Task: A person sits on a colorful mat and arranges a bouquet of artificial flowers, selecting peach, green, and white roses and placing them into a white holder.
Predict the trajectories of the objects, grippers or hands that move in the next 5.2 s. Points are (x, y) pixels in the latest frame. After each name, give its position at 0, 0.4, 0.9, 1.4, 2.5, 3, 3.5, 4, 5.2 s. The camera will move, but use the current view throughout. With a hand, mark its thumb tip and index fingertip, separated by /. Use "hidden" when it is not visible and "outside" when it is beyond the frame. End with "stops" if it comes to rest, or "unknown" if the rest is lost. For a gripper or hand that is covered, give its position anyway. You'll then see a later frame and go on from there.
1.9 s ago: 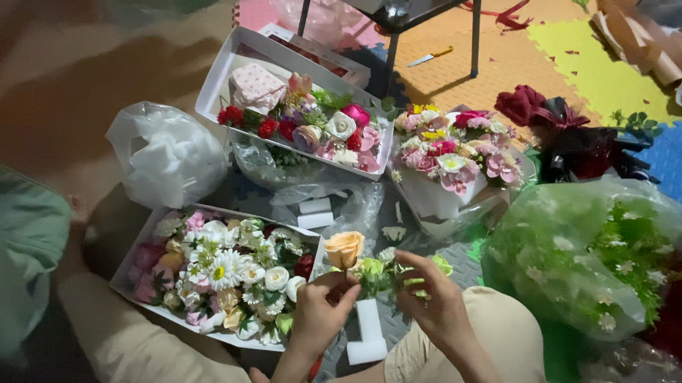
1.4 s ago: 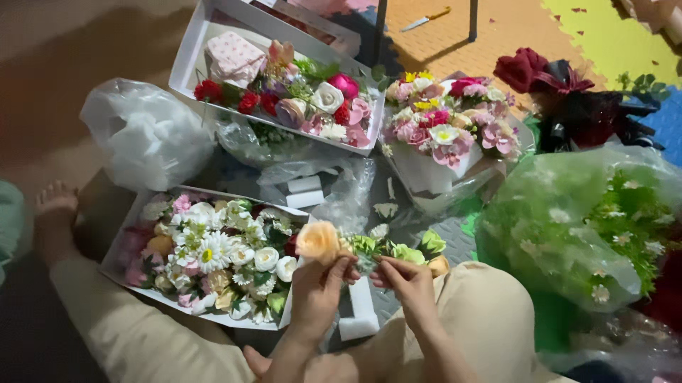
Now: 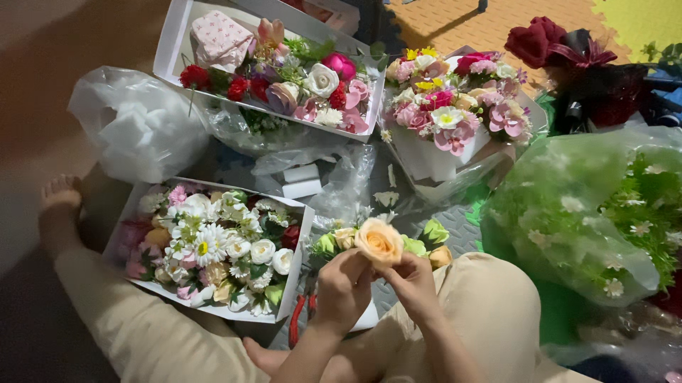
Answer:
peach rose with leafy sprig: (378, 242) (366, 229) (358, 226) (366, 218) (395, 215) (401, 224) (396, 219) (435, 221) (411, 236)
left hand: (374, 265)/(374, 262) (368, 264)/(363, 266) (366, 265)/(367, 270) (358, 259)/(361, 253) (366, 272)/(371, 272) (371, 277)/(377, 293) (364, 292)/(356, 306) (378, 290)/(355, 278) (374, 296)/(357, 281)
right hand: (376, 269)/(374, 264) (375, 277)/(378, 277) (370, 281)/(375, 282) (365, 269)/(370, 265) (366, 264)/(370, 257) (390, 249)/(402, 258) (385, 251)/(404, 235) (410, 243)/(408, 246) (387, 264)/(377, 269)

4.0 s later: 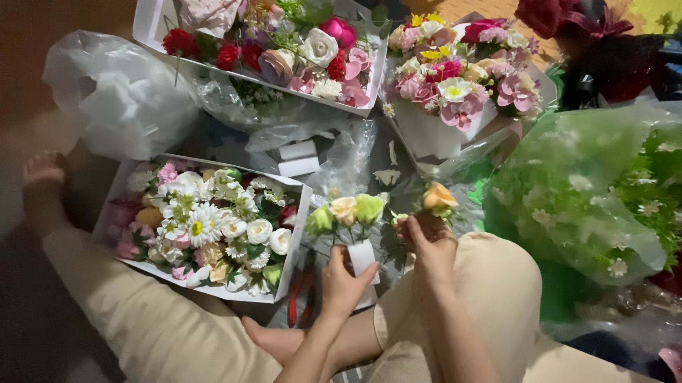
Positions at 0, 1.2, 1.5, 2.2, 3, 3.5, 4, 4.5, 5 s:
peach rose with leafy sprig: (438, 199) (413, 216) (402, 220) (394, 213) stops
left hand: (377, 269)/(354, 258) (373, 275)/(356, 261) (373, 275)/(353, 254) (374, 274)/(356, 253) (374, 269)/(349, 244) (339, 239)/(335, 232) (339, 237)/(338, 237) (340, 240)/(338, 237) (363, 257)/(352, 235)
right hand: (411, 222)/(408, 225) (388, 244)/(377, 249) (382, 254)/(371, 249) (374, 240)/(375, 244) (368, 242)/(373, 233) (348, 254)/(367, 239) (343, 256)/(363, 247) (345, 258)/(357, 244) (341, 259)/(360, 235)

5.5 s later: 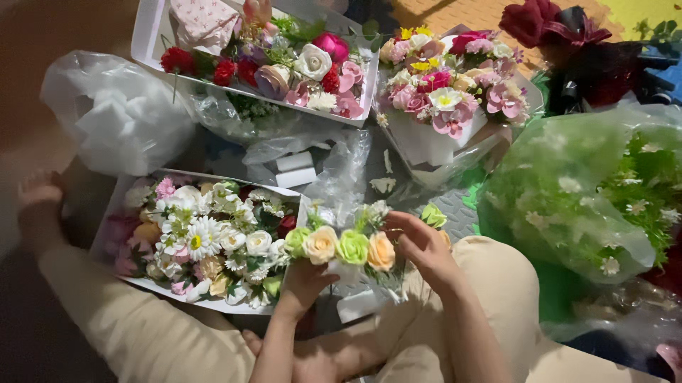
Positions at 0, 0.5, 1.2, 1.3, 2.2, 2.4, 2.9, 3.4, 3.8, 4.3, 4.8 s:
peach rose with leafy sprig: (380, 251) (397, 271) (378, 252) (367, 248) (356, 219) (359, 224) (357, 213) (361, 216) (359, 217) (360, 225) (374, 250)
white foam holder with green and peach roses: (337, 254) (346, 265) (336, 251) (324, 251) (321, 236) (322, 238) (321, 234) (325, 234) (322, 233) (322, 236) (328, 248)
left hand: (339, 281)/(333, 260) (344, 284)/(330, 272) (339, 283)/(338, 265) (341, 282)/(332, 250) (332, 271)/(331, 259) (331, 274)/(334, 265) (329, 270)/(328, 265) (333, 270)/(332, 266) (332, 272)/(325, 255) (324, 274)/(321, 257) (329, 281)/(321, 280)
right hand: (399, 241)/(386, 222) (372, 241)/(368, 226) (369, 221)/(369, 223) (374, 216)/(374, 219) (358, 244)/(360, 229) (358, 239)/(356, 228) (345, 251)/(359, 230) (359, 240)/(357, 233) (366, 237)/(366, 230) (367, 231)/(365, 218) (364, 228)/(362, 230)

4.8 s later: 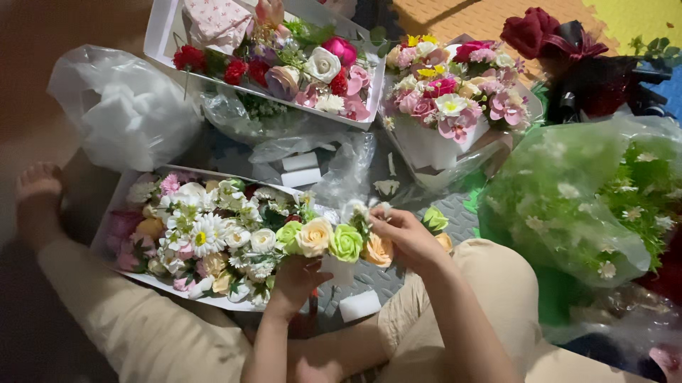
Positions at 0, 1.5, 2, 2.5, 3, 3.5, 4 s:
peach rose with leafy sprig: (377, 250) (350, 216) (372, 244) (411, 237) (436, 229) (409, 234) (402, 224)
white foam holder with green and peach roses: (331, 247) (310, 228) (324, 248) (361, 236) (384, 232) (362, 245) (364, 235)
left hand: (332, 280)/(324, 279) (319, 260)/(323, 254) (331, 274)/(322, 256) (361, 264)/(337, 256) (315, 256)/(310, 233) (341, 219)/(343, 210) (364, 217)/(366, 211)
right hand: (370, 227)/(368, 229) (373, 261)/(378, 259) (410, 214)/(372, 211) (376, 279)/(383, 285) (386, 232)/(395, 242) (365, 262)/(367, 248) (360, 269)/(363, 257)

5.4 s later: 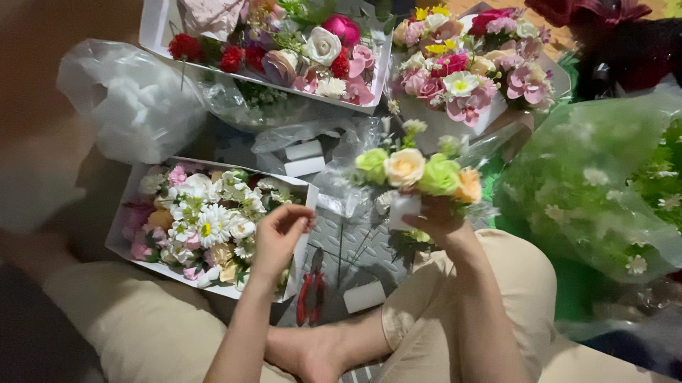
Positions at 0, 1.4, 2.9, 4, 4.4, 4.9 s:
peach rose with leafy sprig: (467, 186) (502, 185) (527, 189) (465, 194) (467, 192) (458, 193)
white foam holder with green and peach roses: (413, 181) (450, 167) (472, 164) (411, 181) (413, 179) (407, 182)
light green rose: hidden hidden (398, 183) (424, 191) (423, 182) (420, 185)
white pompom flower: hidden hidden (368, 204) (387, 235) stops
left hand: (306, 225)/(313, 216) (402, 222)/(404, 225) (397, 215)/(395, 207) (419, 206)/(411, 198) (427, 200)/(408, 195) (423, 209)/(405, 207)
right hand: (407, 226)/(412, 208) (420, 199)/(431, 213) (445, 197)/(458, 196) (405, 217)/(411, 204) (398, 211)/(408, 199) (398, 225)/(400, 214)

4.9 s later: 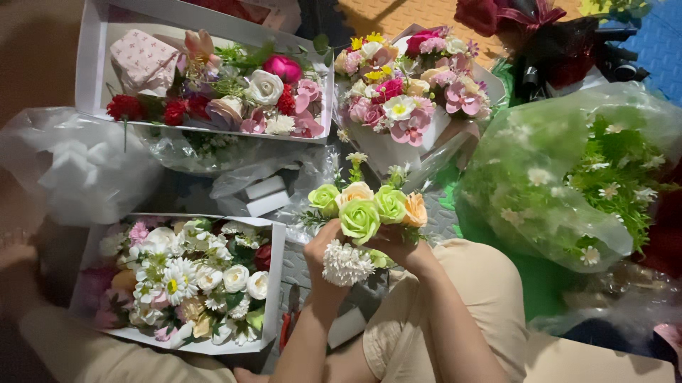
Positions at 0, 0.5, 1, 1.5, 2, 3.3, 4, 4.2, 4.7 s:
peach rose with leafy sprig: (415, 210) (410, 207) (377, 216) (384, 215) (384, 214) (381, 214) (387, 212) stops
white foam holder with green and peach roses: (364, 205) (362, 203) (337, 213) (345, 213) stops
light green rose: (359, 219) (359, 213) (338, 219) (341, 225) (343, 225) (342, 227) (352, 219) stops
white pompom flower: (347, 263) (347, 256) (330, 251) (334, 252) (336, 252) (336, 255) (293, 213) (310, 209) (322, 216)
left hand: (375, 235)/(359, 236) (377, 230)/(358, 234) (349, 236)/(336, 234) (347, 240)/(338, 241) (347, 238)/(340, 240) (349, 240)/(342, 242) (318, 224)/(323, 225) (331, 223)/(331, 225) (326, 231)/(327, 241)
right hand: (361, 250)/(364, 238) (365, 247)/(366, 228) (349, 243)/(350, 229) (395, 266)/(392, 255) (404, 277)/(400, 269) (339, 238)/(338, 241) (335, 236)/(346, 234) (337, 239)/(348, 238) (337, 243)/(342, 225)

